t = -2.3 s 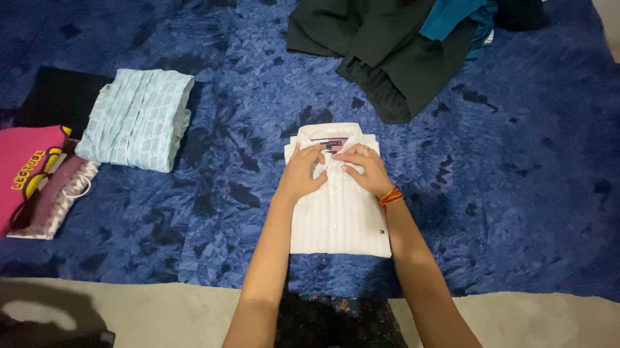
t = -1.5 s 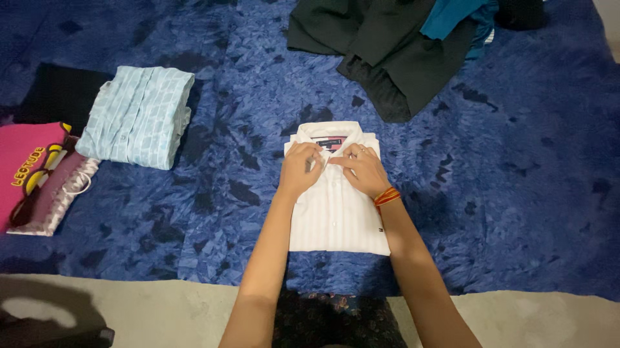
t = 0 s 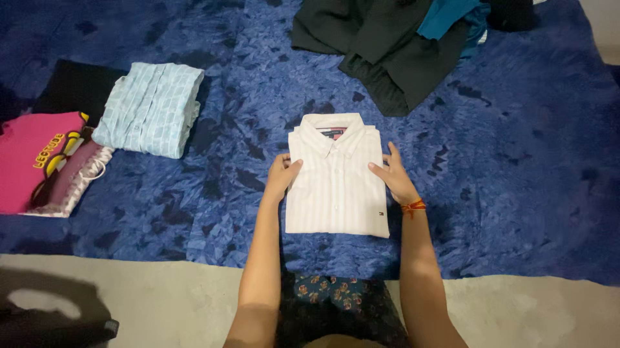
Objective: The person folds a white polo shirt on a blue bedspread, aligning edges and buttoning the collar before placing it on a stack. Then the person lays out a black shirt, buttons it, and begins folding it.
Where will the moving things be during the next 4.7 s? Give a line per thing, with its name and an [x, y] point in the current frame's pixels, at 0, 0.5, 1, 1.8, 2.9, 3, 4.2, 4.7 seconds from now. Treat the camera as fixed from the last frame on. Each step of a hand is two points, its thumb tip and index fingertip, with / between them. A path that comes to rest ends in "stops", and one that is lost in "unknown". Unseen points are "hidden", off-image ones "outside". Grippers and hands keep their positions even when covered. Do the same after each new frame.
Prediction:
white collared shirt: [336, 178] [336, 178] [337, 172] [343, 174] [334, 171] [331, 171] [341, 170] [346, 169]
left hand: [301, 161]/[294, 155] [295, 164]/[296, 154] [304, 189]/[286, 170] [306, 208]/[283, 178] [335, 202]/[339, 184] [356, 209]/[352, 181] [330, 191]/[302, 169] [318, 167]/[289, 150]
right hand: [370, 164]/[390, 144] [366, 174]/[382, 148] [345, 178]/[348, 155] [286, 172]/[303, 143] [354, 182]/[354, 165] [349, 181]/[350, 164] [375, 168]/[387, 152] [378, 164]/[371, 155]

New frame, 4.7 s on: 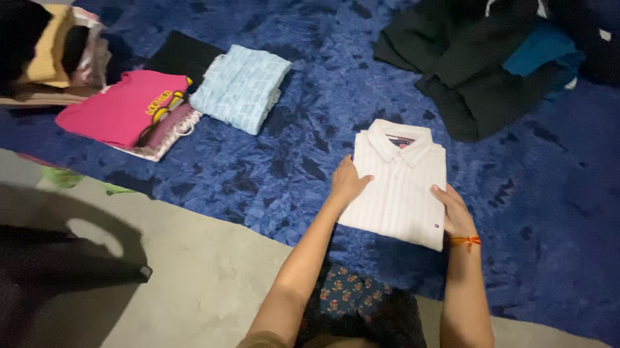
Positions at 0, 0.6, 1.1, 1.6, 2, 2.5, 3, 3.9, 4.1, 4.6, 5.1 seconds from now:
white collared shirt: [395, 187] [335, 146] [224, 54] [210, 55] [212, 59] [220, 91] stops
black sleeveless button-up vest: [481, 77] [481, 77] [481, 77] [481, 77] [481, 77] [481, 77] [481, 77] [481, 77] [481, 77] [494, 72] [352, 153]
left hand: [372, 177]/[347, 155] [296, 129]/[312, 129] [202, 76]/[226, 66] [168, 87]/[182, 75] [187, 98]/[183, 97] [240, 124]/[211, 126] [375, 169]/[359, 150] [446, 135]/[434, 115] [449, 130]/[436, 113] [434, 131]/[433, 119] [413, 143]/[415, 137]
right hand: [434, 188]/[426, 178] [363, 163]/[377, 132] [262, 83]/[280, 49] [246, 93]/[270, 70] [267, 113]/[278, 96] [330, 144]/[326, 133] [410, 177]/[414, 167] [451, 137]/[457, 139] [454, 136]/[460, 136] [511, 113]/[514, 104] [435, 155]/[446, 131]

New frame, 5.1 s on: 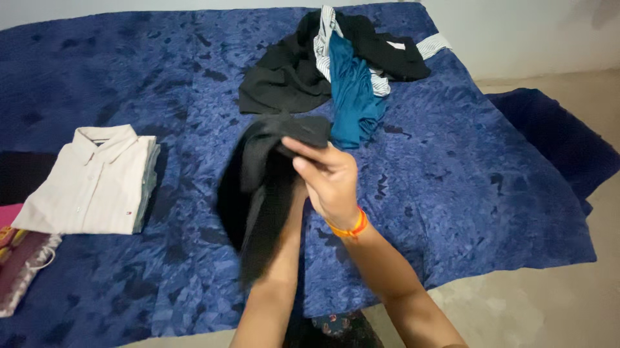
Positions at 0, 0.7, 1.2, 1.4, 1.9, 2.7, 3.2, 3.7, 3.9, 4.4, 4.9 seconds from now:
black sleeveless button-up vest: [263, 184] [300, 205] [296, 213] [294, 212] [293, 217] [298, 215] [303, 193] [280, 202] [285, 206] stops
left hand: [314, 157]/[315, 152] [235, 193]/[237, 184] [229, 199]/[231, 191] [229, 201]/[231, 192] [229, 189]/[231, 182] [227, 182]/[228, 176] [226, 173]/[225, 168] [233, 186]/[229, 180] [259, 197]/[256, 190] [260, 174]/[256, 169] [293, 174]/[278, 148]
right hand: [299, 164]/[297, 142] [366, 200]/[371, 171] [361, 204]/[361, 178] [364, 196]/[363, 173] [361, 189]/[356, 170] [383, 177]/[377, 162] [437, 139]/[432, 130] [343, 182]/[344, 174] [334, 194]/[335, 185] [344, 150]/[340, 135] [365, 149]/[372, 137]

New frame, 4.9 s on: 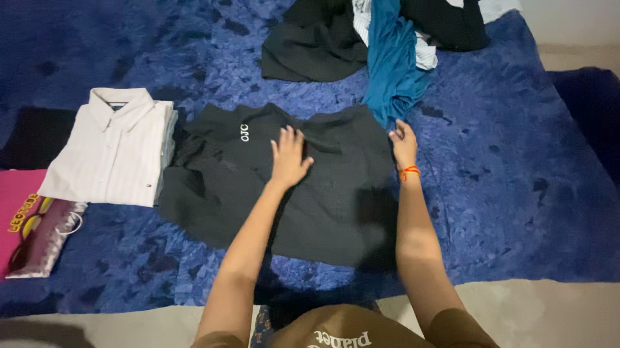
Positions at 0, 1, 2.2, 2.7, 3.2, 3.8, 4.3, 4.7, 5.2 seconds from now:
black sleeveless button-up vest: [300, 189] [308, 191] [296, 191] [292, 194] [301, 160] [359, 160] [346, 163] [345, 151] [303, 154]
left hand: [311, 160]/[295, 131] [327, 227]/[318, 199] [245, 230]/[245, 221] [209, 223]/[212, 206] [120, 122]/[150, 122] [191, 145]/[215, 156] [298, 165]/[324, 171] [249, 177]/[266, 163] [132, 165]/[142, 131]
right hand: [390, 132]/[399, 118] [402, 181]/[420, 154] [352, 166]/[365, 152] [405, 164]/[389, 154] [468, 95]/[434, 73] [406, 145]/[388, 125] [425, 158]/[395, 134] [449, 97]/[435, 68] [480, 113]/[459, 94]

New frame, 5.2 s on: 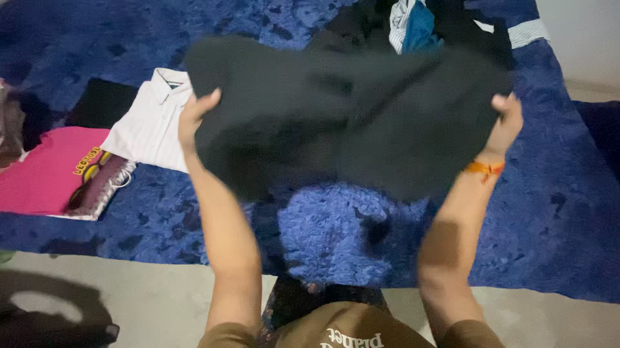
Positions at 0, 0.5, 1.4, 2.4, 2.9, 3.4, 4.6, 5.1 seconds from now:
black sleeveless button-up vest: [347, 118] [328, 174] [325, 169] [323, 168] [324, 172] [324, 180] [324, 185] [323, 185]
left hand: [215, 101]/[224, 80] [259, 185]/[250, 181] [320, 145]/[314, 136] [318, 132]/[316, 128] [320, 136]/[318, 129] [320, 144]/[314, 142] [316, 160]/[310, 165] [318, 159]/[315, 160]
right hand: [497, 104]/[481, 88] [402, 187]/[420, 171] [327, 154]/[327, 141] [322, 132]/[325, 130] [323, 136]/[325, 133] [324, 145]/[327, 145] [323, 163]/[324, 160] [324, 161]/[326, 159]

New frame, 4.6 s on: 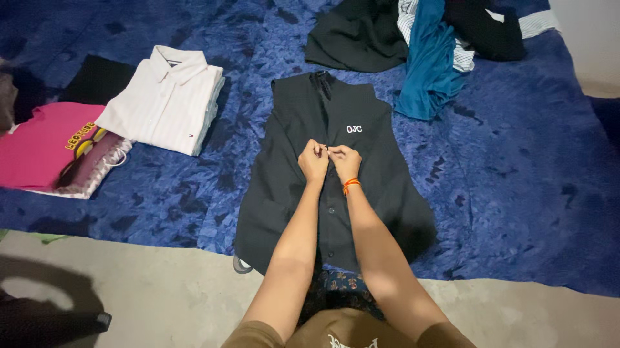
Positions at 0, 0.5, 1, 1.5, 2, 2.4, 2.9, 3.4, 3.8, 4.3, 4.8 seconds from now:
left hand: [322, 148]/[316, 152] [324, 146]/[321, 148] [325, 151]/[323, 144] [327, 151]/[323, 141] [322, 149]/[317, 148] [317, 148]/[312, 152] [329, 144]/[319, 134] [331, 170]/[325, 167] [328, 173]/[325, 169] stops
right hand: [329, 152]/[330, 149] [330, 150]/[332, 147] [331, 150]/[333, 145] [331, 153]/[331, 145] [331, 154]/[333, 147] [343, 156]/[343, 152] [339, 171]/[339, 166] [335, 175]/[339, 170] [331, 175]/[337, 176] stops

